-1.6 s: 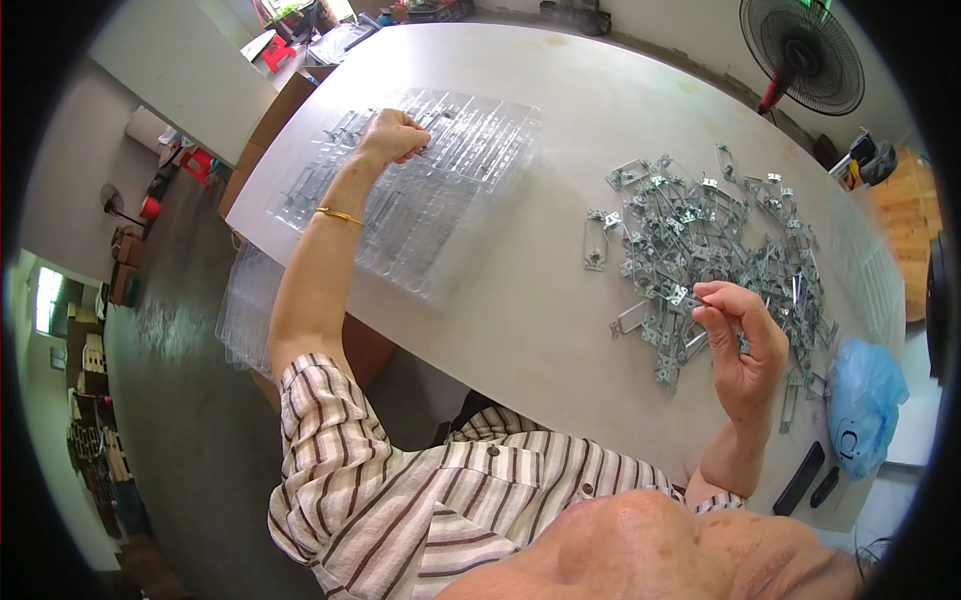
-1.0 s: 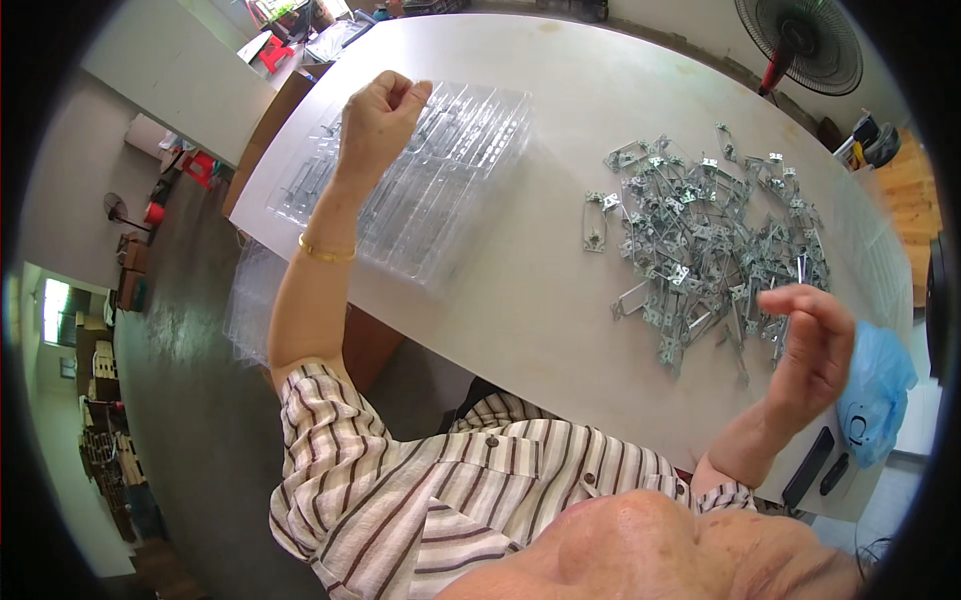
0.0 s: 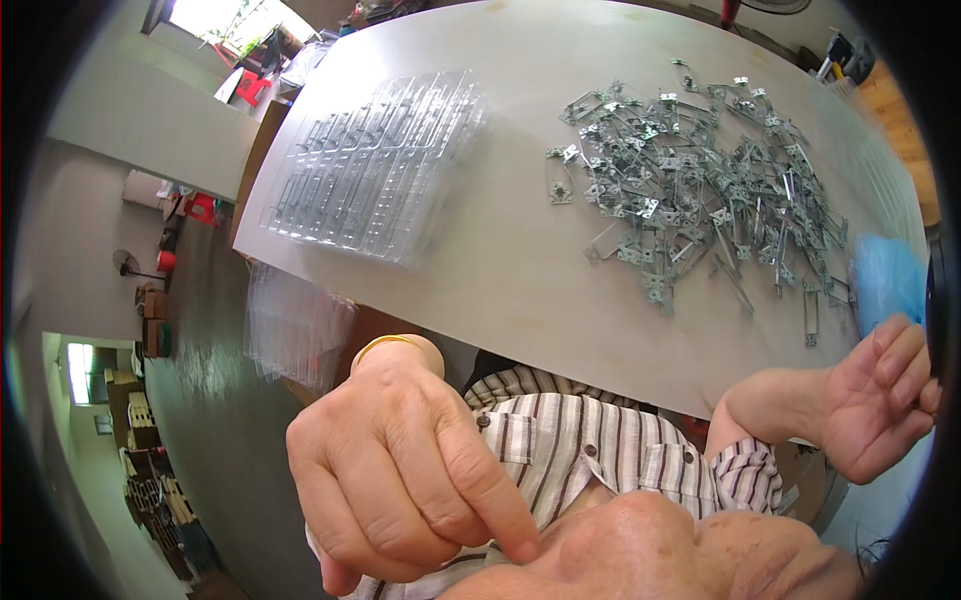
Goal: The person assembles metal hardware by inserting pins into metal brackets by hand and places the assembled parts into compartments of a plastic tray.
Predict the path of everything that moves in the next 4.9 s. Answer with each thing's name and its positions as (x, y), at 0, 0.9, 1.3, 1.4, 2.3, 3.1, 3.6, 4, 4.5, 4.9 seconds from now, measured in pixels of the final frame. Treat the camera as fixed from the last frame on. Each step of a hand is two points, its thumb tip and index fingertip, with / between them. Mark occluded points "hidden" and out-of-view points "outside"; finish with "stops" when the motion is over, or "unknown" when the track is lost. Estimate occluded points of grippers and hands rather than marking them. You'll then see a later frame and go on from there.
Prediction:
thin metal pin: hidden hidden hidden hidden (904, 410) (891, 497) (886, 477) (765, 133) (739, 117) (743, 119)
silver metal bracket: hidden hidden hidden hidden (611, 162) (657, 156) (656, 162) (655, 160) (676, 144) (683, 147)
left hand: (369, 586)/(417, 556) (577, 179)/(574, 177) (597, 188)/(597, 186) (593, 184)/(593, 182) (625, 167)/(617, 161) (622, 139)/(632, 142) (619, 154)/(628, 150) (606, 156)/(618, 153) (625, 144)/(639, 139) (618, 92)/(672, 124)

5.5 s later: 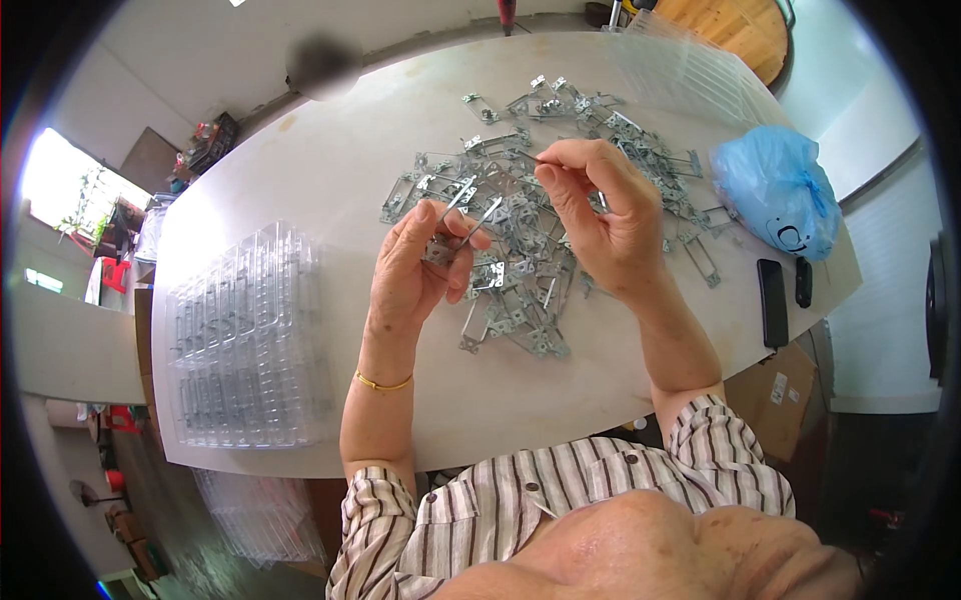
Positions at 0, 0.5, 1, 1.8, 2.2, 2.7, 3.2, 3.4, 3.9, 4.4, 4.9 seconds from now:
thin metal pin: (532, 159) (524, 179) (525, 182) (539, 178) (521, 186) (527, 191) (530, 171) (517, 179) (513, 188) (521, 185) (505, 189)
silver metal bracket: (467, 220) (471, 216) (479, 217) (487, 217) (493, 222) (499, 237) (462, 221) (456, 215) (463, 215) (471, 217) (479, 227)
left hand: (418, 206)/(457, 226) (424, 209)/(457, 235) (439, 213)/(461, 241) (458, 224)/(478, 234) (478, 233)/(485, 241) (494, 251)/(490, 245) (445, 223)/(460, 241) (431, 212)/(443, 236) (439, 216)/(449, 232) (444, 225)/(456, 234) (459, 243)/(460, 244)
right hand: (540, 173)/(548, 163) (543, 190)/(547, 182) (542, 192)/(548, 186) (537, 187)/(538, 173) (530, 192)/(518, 191) (531, 203)/(532, 203) (539, 183)/(538, 179) (534, 189)/(532, 183) (530, 198)/(530, 191) (524, 197)/(517, 182) (526, 173)/(494, 188)

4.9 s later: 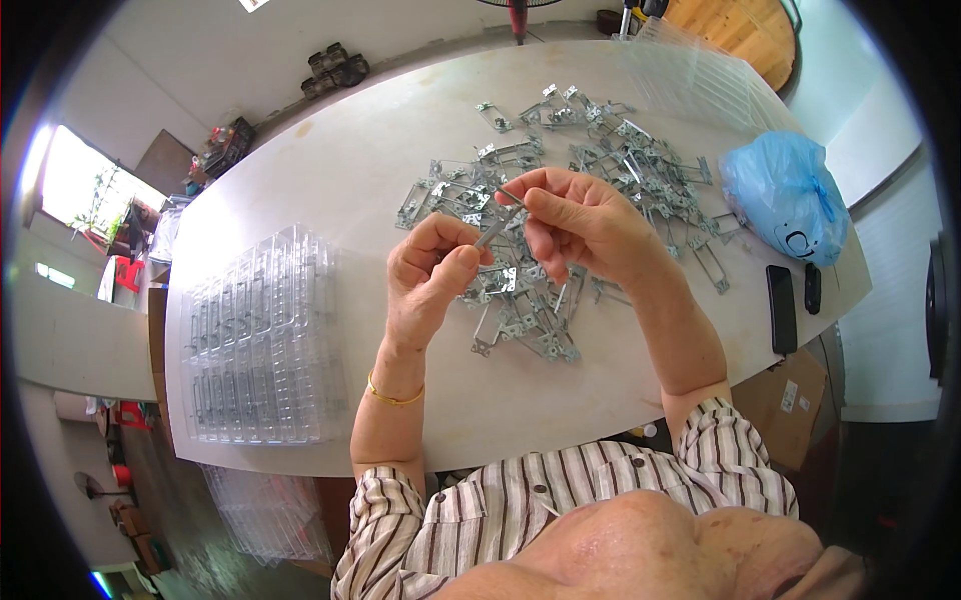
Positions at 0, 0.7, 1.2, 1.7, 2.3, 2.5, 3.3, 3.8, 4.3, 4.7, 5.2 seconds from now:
thin metal pin: (514, 196) (521, 192) (526, 189) (509, 204) (511, 202) (513, 205) (515, 195) (508, 200) (493, 222) (504, 215) (503, 209)
silver metal bracket: (490, 232) (505, 258) (465, 228) (471, 236) (483, 229) (477, 226) (484, 231) (473, 229) (444, 220) (453, 225) (484, 253)
left hand: (470, 247)/(471, 249) (492, 271)/(491, 268) (448, 222)/(461, 241) (451, 224)/(464, 241) (477, 239)/(475, 246) (466, 232)/(469, 239) (462, 247)/(476, 211) (475, 263)/(467, 192) (443, 250)/(446, 193) (436, 223)/(460, 211) (473, 231)/(491, 237)
right hand: (533, 182)/(504, 196) (531, 207)/(539, 232) (534, 187)/(539, 196) (524, 218)/(527, 219) (520, 213)/(523, 223) (526, 217)/(530, 223) (528, 213)/(527, 209) (518, 204)/(514, 213) (505, 229)/(506, 235) (519, 217)/(522, 215) (521, 214)/(523, 214)

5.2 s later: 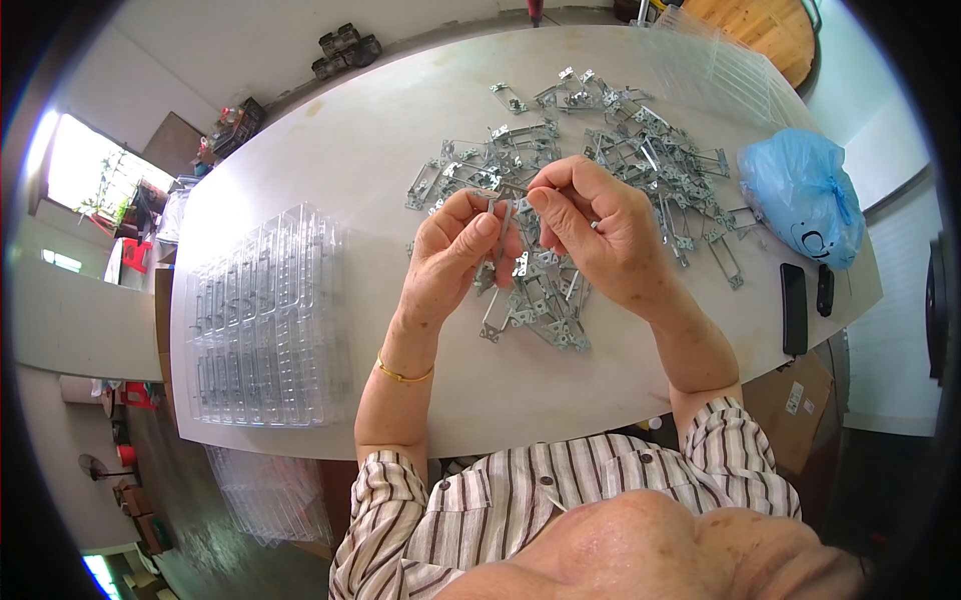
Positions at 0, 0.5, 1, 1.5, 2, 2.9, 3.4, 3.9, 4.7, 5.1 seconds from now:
thin metal pin: (520, 190) (520, 193) (520, 197) (533, 215) (527, 207) (518, 194) (517, 197) stops
silver metal bracket: (499, 235) (489, 240) (504, 226) (518, 223) (523, 239) (474, 235) (494, 222) (523, 242) (478, 237) (493, 220)
left hand: (487, 212)/(505, 219) (489, 210)/(499, 216) (505, 219)/(504, 213) (527, 236)/(526, 220) (547, 258)/(534, 232) (454, 199)/(493, 211) (487, 225)/(504, 216) (519, 258)/(523, 229) (479, 202)/(494, 216) (484, 209)/(497, 218)
right hand: (538, 197)/(540, 196) (540, 201)/(544, 197) (536, 207)/(526, 194) (540, 205)/(530, 206) (552, 205)/(553, 205) (540, 209)/(541, 201) (536, 205)/(531, 201) (531, 201)/(538, 221) (537, 213)/(536, 210) (534, 217)/(539, 220)

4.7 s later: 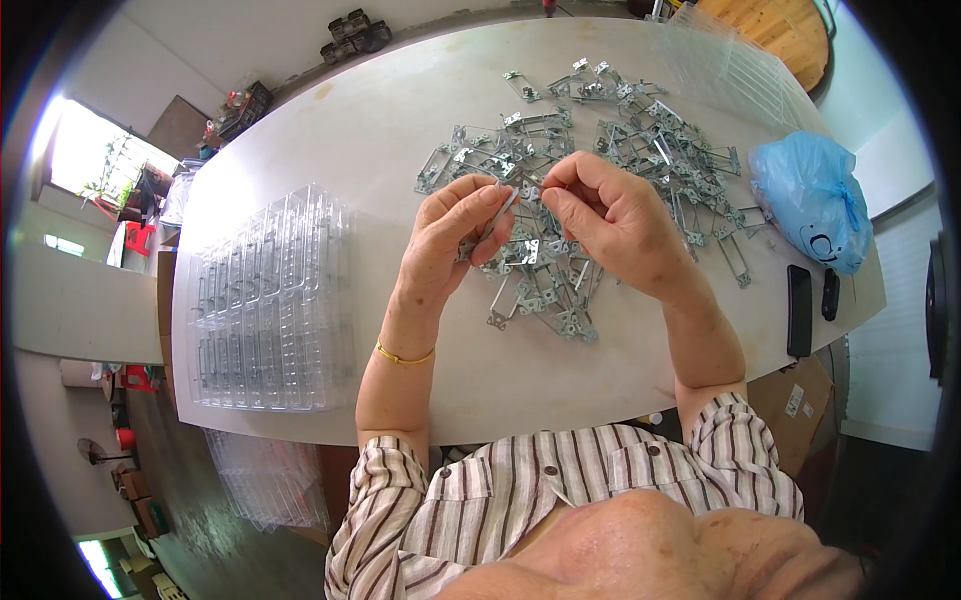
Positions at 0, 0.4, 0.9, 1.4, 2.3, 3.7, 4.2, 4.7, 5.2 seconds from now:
thin metal pin: (535, 184) (532, 189) (538, 195) (543, 169) (545, 188) hidden (472, 376) (475, 387) (487, 380)
silver metal bracket: (491, 220) (507, 204) (515, 203) (515, 216) (524, 187) (283, 358) (282, 344) (287, 344) hidden
left hand: (493, 185)/(508, 200) (498, 193)/(510, 203) (508, 206)/(507, 192) (540, 235)/(530, 190) (535, 213)/(528, 199) (276, 363)/(269, 359) (279, 364)/(274, 360) (290, 366)/(285, 359) (319, 350)/(316, 342)
right hand: (552, 198)/(551, 195) (549, 203)/(553, 206) (555, 203)/(558, 207) (558, 187)/(561, 188) (554, 186)/(558, 180) (472, 339)/(465, 329) (479, 385)/(472, 374) (483, 396)/(476, 385) (495, 389)/(492, 379)

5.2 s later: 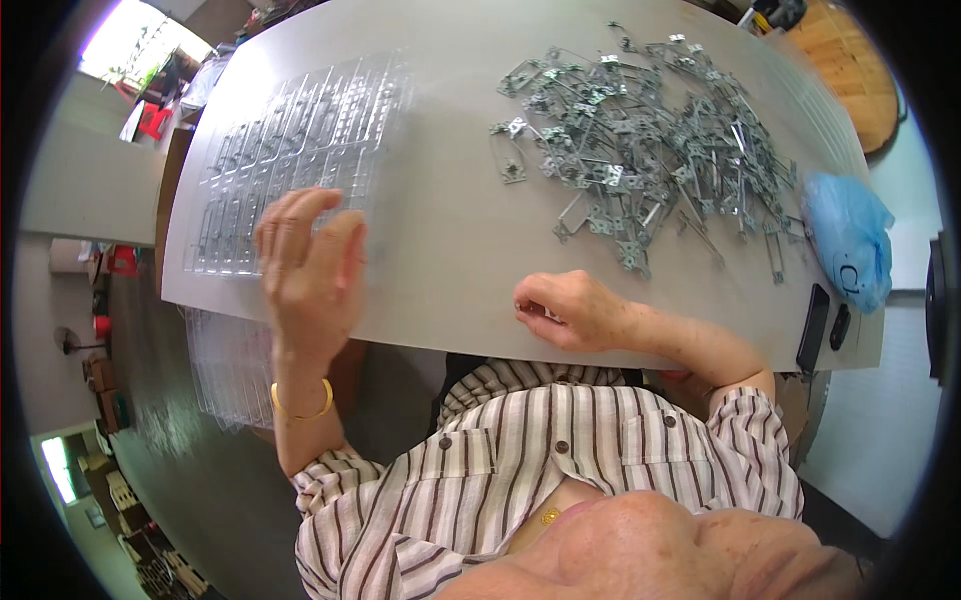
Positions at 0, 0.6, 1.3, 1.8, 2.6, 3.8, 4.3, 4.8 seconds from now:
thin metal pin: (521, 306) (552, 297) (552, 297) (552, 296) (634, 162) (658, 189) (653, 206) (680, 147)
silver metal bracket: hidden hidden (560, 162) (581, 147) (597, 174) (569, 204) (570, 185) (594, 159)
left hand: (351, 227)/(352, 215) (519, 174)/(529, 144) (557, 171)/(556, 165) (542, 144)/(547, 148) (554, 173)/(563, 173) (550, 160)/(556, 190) (545, 144)/(557, 173) (586, 126)/(602, 142)
right hand: (526, 318)/(528, 306) (556, 310)/(559, 297) (554, 310)/(556, 298) (555, 314)/(557, 300) (634, 172)/(645, 167) (652, 188)/(662, 189) (643, 203)/(655, 194) (681, 155)/(695, 153)

